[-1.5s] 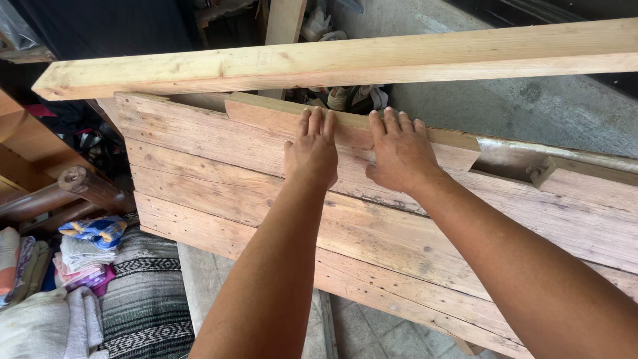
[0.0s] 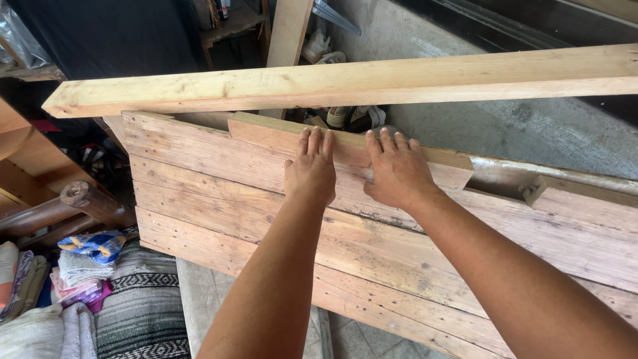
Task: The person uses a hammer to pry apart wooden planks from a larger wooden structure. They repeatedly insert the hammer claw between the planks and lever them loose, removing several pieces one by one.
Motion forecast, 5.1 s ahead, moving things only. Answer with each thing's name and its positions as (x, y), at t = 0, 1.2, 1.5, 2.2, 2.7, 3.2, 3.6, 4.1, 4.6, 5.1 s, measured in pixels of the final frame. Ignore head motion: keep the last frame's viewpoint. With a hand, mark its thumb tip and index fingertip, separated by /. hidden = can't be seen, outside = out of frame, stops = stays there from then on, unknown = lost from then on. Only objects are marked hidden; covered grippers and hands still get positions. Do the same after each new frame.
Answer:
left hand: (320, 175)/(329, 129) (317, 179)/(327, 131) (306, 190)/(331, 130) (315, 210)/(305, 151) (332, 196)/(337, 135) (342, 194)/(349, 133) (327, 190)/(333, 126) (335, 189)/(316, 137) (322, 244)/(278, 200) (328, 313)/(294, 257)
right hand: (369, 189)/(374, 131) (367, 191)/(372, 131) (364, 186)/(374, 123) (354, 187)/(357, 131) (401, 186)/(420, 122) (375, 196)/(379, 139) (372, 175)/(381, 118) (350, 195)/(348, 152) (330, 258)/(322, 242) (326, 328)/(338, 325)

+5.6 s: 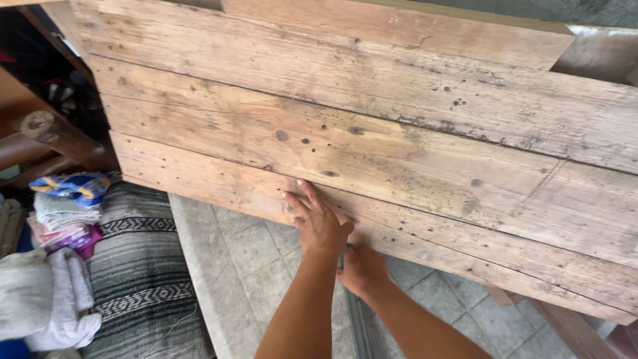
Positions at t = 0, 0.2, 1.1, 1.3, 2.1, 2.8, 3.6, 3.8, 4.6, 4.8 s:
claw hammer with long grey metal handle: (357, 314) (354, 313) (384, 325) (349, 254) (430, 281) (403, 289) (420, 272) (451, 254) (541, 206) (562, 193)
left hand: (354, 225)/(299, 184) (356, 223)/(306, 186) (355, 225)/(307, 189) (355, 226)/(305, 187) (327, 221)/(302, 186) (330, 176)/(301, 173) (303, 101)/(316, 128) (328, 77)/(345, 131) (401, 21)/(362, 63) (415, 6)/(368, 54)
right hand: (335, 272)/(351, 260) (336, 274)/(346, 263) (357, 286)/(357, 273) (362, 278)/(362, 271) (375, 274)/(367, 263) (365, 279)/(365, 258) (385, 208)/(382, 188) (394, 181)/(394, 178) (443, 138)/(447, 124) (459, 134)/(462, 120)

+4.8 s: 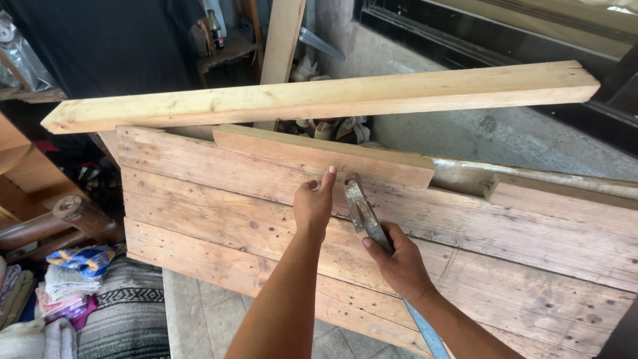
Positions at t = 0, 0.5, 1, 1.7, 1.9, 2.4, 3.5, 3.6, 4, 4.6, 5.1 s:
claw hammer with long grey metal handle: (401, 284) (413, 275) (423, 262) (472, 253) (474, 249) (482, 245) (452, 194) (450, 196) (435, 187) (416, 183) (409, 178)
left hand: (333, 169)/(316, 185) (340, 163)/(319, 184) (358, 153)/(352, 186) (352, 151)/(344, 172) (353, 148)/(344, 170) (354, 153)/(344, 172) (326, 148)/(323, 179) (325, 149)/(322, 177) (309, 149)/(304, 179) (302, 147)/(296, 177) (300, 143)/(290, 172)
right hand: (365, 241)/(372, 229) (377, 239)/(382, 226) (398, 217)/(400, 219) (418, 198)/(423, 205) (420, 192)/(430, 205) (430, 187)/(435, 200) (385, 149)/(403, 170) (382, 147)/(397, 168) (371, 145)/(385, 165) (349, 141)/(362, 158) (348, 139)/(364, 158)

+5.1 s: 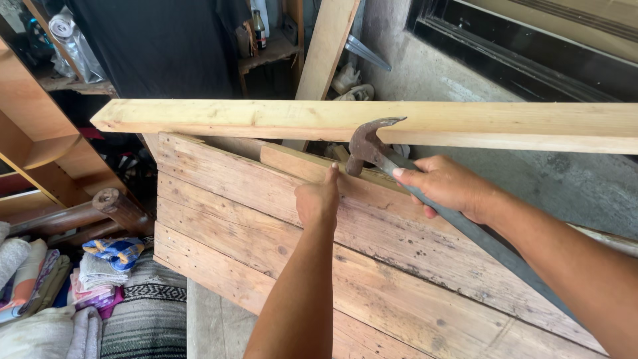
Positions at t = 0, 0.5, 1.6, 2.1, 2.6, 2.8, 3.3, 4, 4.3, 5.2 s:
claw hammer with long grey metal handle: (464, 225) (459, 224) (449, 217) (430, 213) (428, 216) (429, 216) (435, 223) (447, 245) (450, 242) (461, 249)
long narrow wooden slat: (347, 185) (347, 185) (353, 184) (356, 192) (354, 192) (354, 192) (351, 195) (346, 202) (342, 205) (346, 209)
left hand: (336, 164)/(321, 193) (319, 157)/(300, 176) (322, 158)/(262, 158) (330, 169)/(277, 171) (329, 170)/(295, 187) (326, 172)/(306, 189) (324, 171)/(310, 181) (325, 177)/(319, 197) (322, 185)/(321, 198) (320, 193)/(325, 202)
right hand: (393, 171)/(409, 193) (389, 165)/(399, 187) (382, 168)/(397, 187) (393, 211)/(415, 200) (385, 217)/(404, 210) (384, 215)/(403, 205) (395, 225)/(411, 217) (386, 220)/(405, 205) (390, 227)/(403, 209) (392, 236)/(412, 226)

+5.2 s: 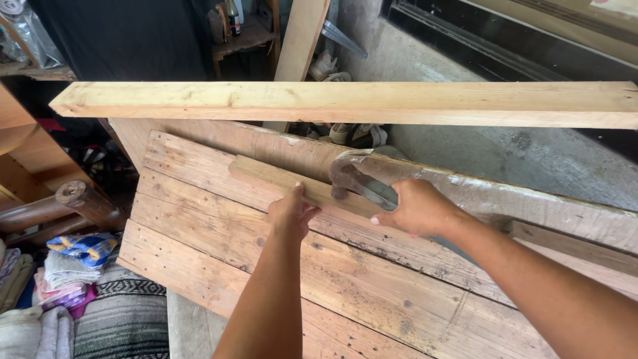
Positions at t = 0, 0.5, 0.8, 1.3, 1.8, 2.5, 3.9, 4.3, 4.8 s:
claw hammer with long grey metal handle: (439, 234) (449, 244) (438, 252) (416, 283) (395, 316) outside outside outside outside
long narrow wooden slat: (327, 198) (328, 199) (321, 213) (301, 245) (284, 290) (262, 347) outside outside outside
left hand: (301, 183)/(306, 191) (297, 183)/(304, 186) (301, 187)/(303, 195) (284, 216)/(286, 223) (266, 256)/(271, 264) (248, 313)/(245, 324) (245, 341)/outside (257, 339)/(241, 350) (279, 295)/(232, 289)
right hand: (372, 223)/(391, 213) (376, 210)/(396, 208) (373, 230)/(390, 224) (345, 252)/(365, 250) (327, 290)/(343, 283) (294, 331)/(313, 327) (271, 356)/(290, 350) (280, 358)/(298, 353) (315, 336)/(334, 332)

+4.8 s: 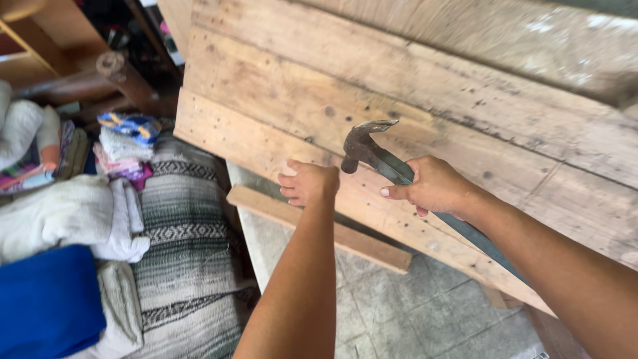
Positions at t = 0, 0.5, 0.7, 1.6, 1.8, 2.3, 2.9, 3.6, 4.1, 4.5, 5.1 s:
claw hammer with long grey metal handle: (449, 219) (560, 198) (623, 213) outside outside outside outside outside outside outside outside
left hand: (333, 170)/(286, 161) (405, 113)/(362, 96) (455, 109)/(411, 80) outside outside outside outside outside outside outside outside
right hand: (381, 195)/(399, 195) (477, 156)/(495, 158) (536, 148)/(553, 156) outside outside outside outside outside outside outside outside

